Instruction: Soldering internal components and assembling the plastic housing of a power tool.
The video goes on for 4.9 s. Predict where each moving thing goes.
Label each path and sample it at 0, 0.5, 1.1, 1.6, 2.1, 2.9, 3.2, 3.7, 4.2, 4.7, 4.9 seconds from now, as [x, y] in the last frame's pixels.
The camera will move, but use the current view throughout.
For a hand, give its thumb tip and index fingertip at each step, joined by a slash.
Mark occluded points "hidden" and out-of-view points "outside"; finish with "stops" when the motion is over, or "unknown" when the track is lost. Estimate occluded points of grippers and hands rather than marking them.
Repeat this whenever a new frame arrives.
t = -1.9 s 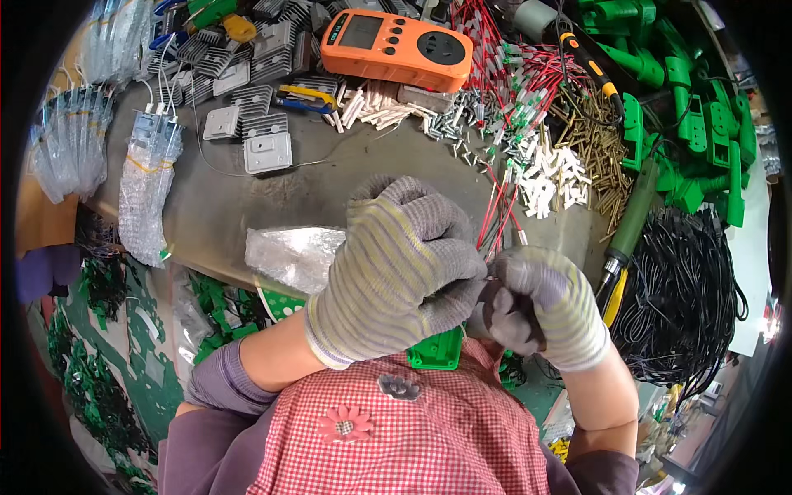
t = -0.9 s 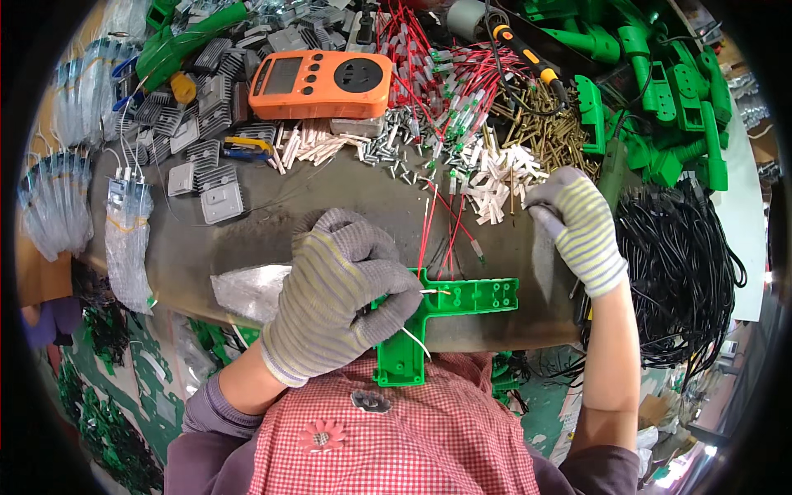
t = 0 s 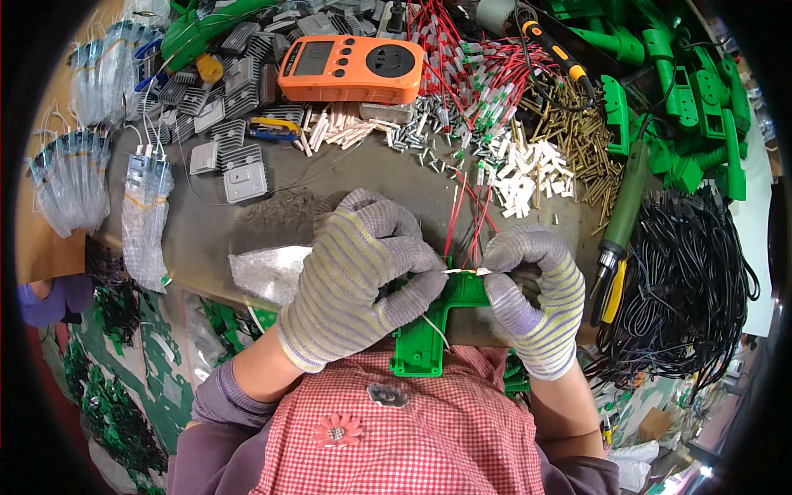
green plastic housing half with bubble-wrapped element: [433, 309] [424, 311] [459, 326] [484, 307] [433, 305] [416, 317] stops
black power cord: hidden hidden hidden hidden [656, 208] [584, 201] [595, 205] [600, 197] stops
short white insulating sleeve: [484, 271] [446, 281] [426, 278] [406, 264] [391, 283] [391, 283] [391, 283] [391, 283] [391, 283] [391, 283] hidden
left hand: [434, 287]/[427, 273] [425, 301]/[413, 277] [400, 288]/[387, 271] [402, 285]/[408, 246] [360, 321]/[391, 246] [326, 162]/[321, 154] [341, 182]/[339, 171] [334, 160]/[334, 151] [328, 165]/[327, 149] [345, 148]/[341, 144] [428, 281]/[431, 257]
right hand: [487, 283]/[496, 262] [460, 286]/[459, 271] [443, 278]/[453, 268] [700, 293]/[713, 268] [669, 191]/[659, 162] [533, 360]/[530, 355] [529, 329]/[536, 311] [483, 264]/[468, 256] [464, 275]/[466, 262] [466, 287]/[465, 271] [472, 303]/[470, 289]

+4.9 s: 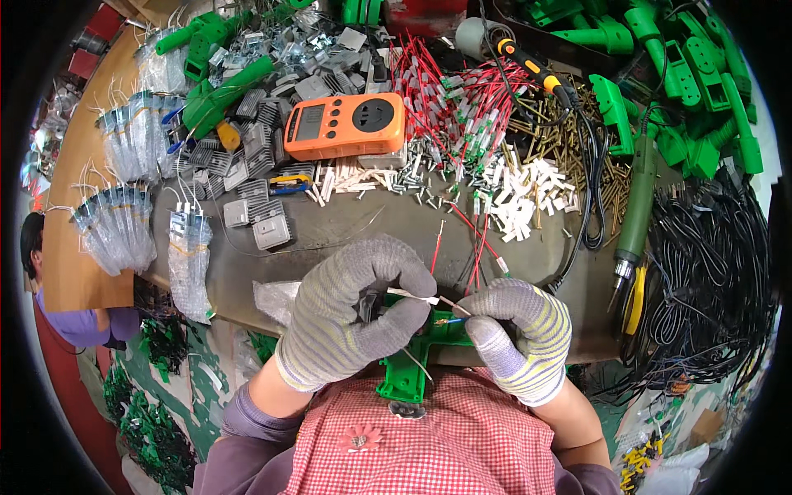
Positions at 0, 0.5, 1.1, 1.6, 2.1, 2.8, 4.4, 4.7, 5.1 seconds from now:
black power cord: [593, 208] [593, 208] [590, 213] [588, 220] [588, 216] [580, 213] [558, 219] [563, 217] [555, 223]
thin white insulating sleeve: [421, 297] [439, 311] hidden hidden [457, 351] hidden hidden hidden hidden
left hand: [419, 308]/[418, 287] [427, 315]/[424, 299] [450, 342]/[450, 325] [433, 334]/[415, 316] [424, 368]/[412, 334] [422, 372]/[408, 333] [401, 325]/[408, 306] [406, 324]/[414, 306] [417, 339]/[412, 322]
right hand: [464, 325]/[464, 313] [454, 334]/[458, 316] [485, 330]/[488, 289] [456, 340]/[457, 312] [469, 368]/[474, 348] [449, 341]/[449, 330] [407, 333]/[420, 325] [411, 341]/[427, 328] [442, 340]/[441, 333]

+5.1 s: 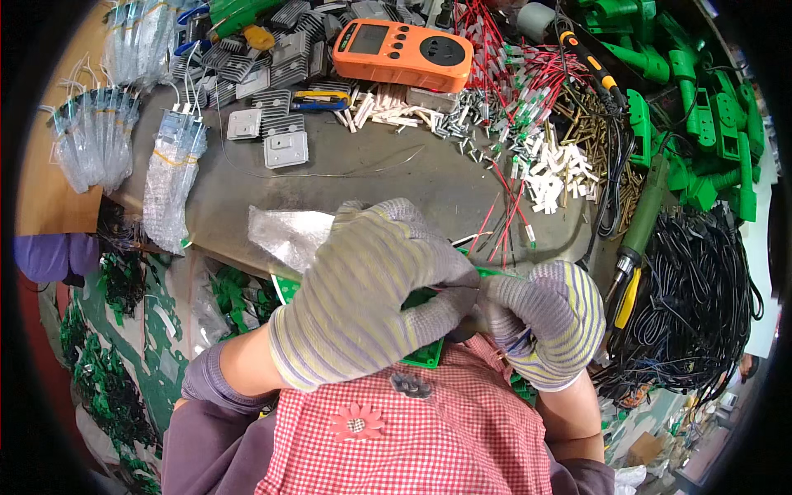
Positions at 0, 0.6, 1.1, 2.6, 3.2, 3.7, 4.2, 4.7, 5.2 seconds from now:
black power cord: [613, 198] [611, 199] [613, 198] [612, 200] [613, 198] [614, 207] stops
left hand: [451, 295]/[448, 275] [464, 302]/[457, 285] [467, 300]/[459, 282] [463, 296]/[467, 272] [457, 290]/[458, 276] [465, 321]/[487, 286] [500, 269]/[513, 206] [509, 275]/[528, 213] [511, 287]/[563, 212]
right hand: [476, 299]/[484, 289] [487, 309]/[509, 298] [477, 298]/[493, 289] [487, 291]/[502, 279] [492, 324]/[501, 310] [478, 322]/[482, 322] [494, 305]/[492, 307] [480, 329]/[482, 304] [533, 305]/[534, 287]

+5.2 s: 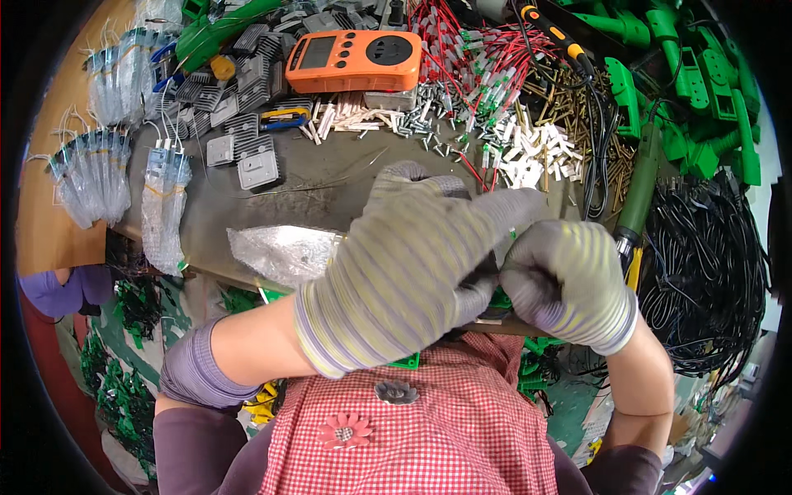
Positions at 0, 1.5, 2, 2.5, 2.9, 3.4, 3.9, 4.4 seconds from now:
black power cord: [595, 186] [594, 173] [600, 171] [579, 210] stops
black and orange soldering iron: [535, 17] [535, 17] [535, 17] [611, 49] [662, 229] [591, 173] stops
thin solder wire: [241, 193] [241, 193] [241, 193] [229, 198] [303, 183] [321, 189] [327, 190] [313, 191]
left hand: [482, 281]/[529, 197] [461, 284]/[529, 196] [483, 283]/[529, 196] [361, 179]/[349, 162] [429, 263]/[453, 248] [452, 262]/[475, 248] [454, 262]/[473, 249] [446, 248]/[465, 236]
right hand: [509, 299]/[509, 280] [519, 275]/[517, 300] [620, 109]/[614, 87] [624, 63]/[638, 51] [712, 201]/[687, 185] [636, 115]/[617, 113] [631, 114]/[611, 113] [636, 119]/[619, 120]

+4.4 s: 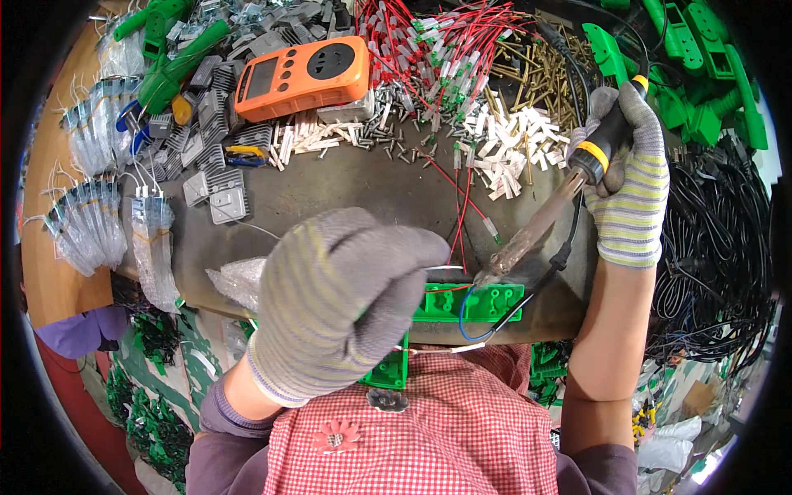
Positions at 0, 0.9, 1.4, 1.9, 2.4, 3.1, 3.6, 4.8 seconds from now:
black power cord: [577, 208] [577, 208] [577, 208] [577, 208] [577, 208] [577, 208] [577, 208] [579, 167]
black and orange soldering iron: [588, 161] [497, 96] [499, 98] [524, 98] [559, 216] [541, 223] [656, 151] [494, 1]
thin solder wire: [266, 231] [236, 234] [246, 231] [223, 239] [236, 272] [243, 278] [239, 205] [255, 223]
thin white insulating sleeve: [468, 348] [468, 348] [468, 348] [468, 348] [468, 348] [468, 348] [468, 348] [447, 353]
left hand: [410, 273]/[429, 259] [361, 243]/[366, 228] [364, 238]/[377, 234] [332, 254]/[330, 241] [373, 339]/[378, 333] [382, 344]/[386, 339] [308, 213]/[309, 201] [392, 358]/[406, 349]
right hand: [627, 91]/[608, 93] [538, 8]/[521, 15] [539, 5]/[524, 17] [573, 11]/[549, 23] [623, 105]/[580, 126] [610, 110]/[567, 127] [713, 148]/[679, 125] [462, 360]/[466, 353]

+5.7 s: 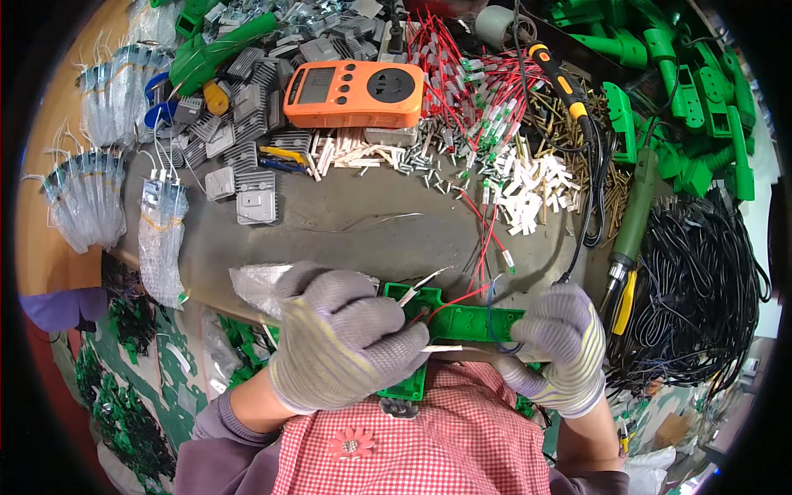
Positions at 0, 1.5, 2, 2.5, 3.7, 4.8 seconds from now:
black power cord: [594, 208] [605, 188] [610, 192] [605, 207] [596, 198] [599, 179]
thin white insulating sleeve: [443, 349] hidden hidden hidden [420, 297] hidden
short white insulating sleeve: hidden hidden hidden [521, 281] [451, 272] [451, 272]
left hand: [405, 354]/[412, 338] [455, 311]/[451, 304] [455, 310]/[453, 294] [454, 309]/[452, 294] [368, 348]/[362, 249] [208, 182]/[199, 159]
right hand: [493, 357]/[516, 332] [536, 229]/[543, 223] [527, 224]/[535, 215] [527, 290]/[533, 268] [559, 275]/[546, 261] [504, 321]/[503, 313]

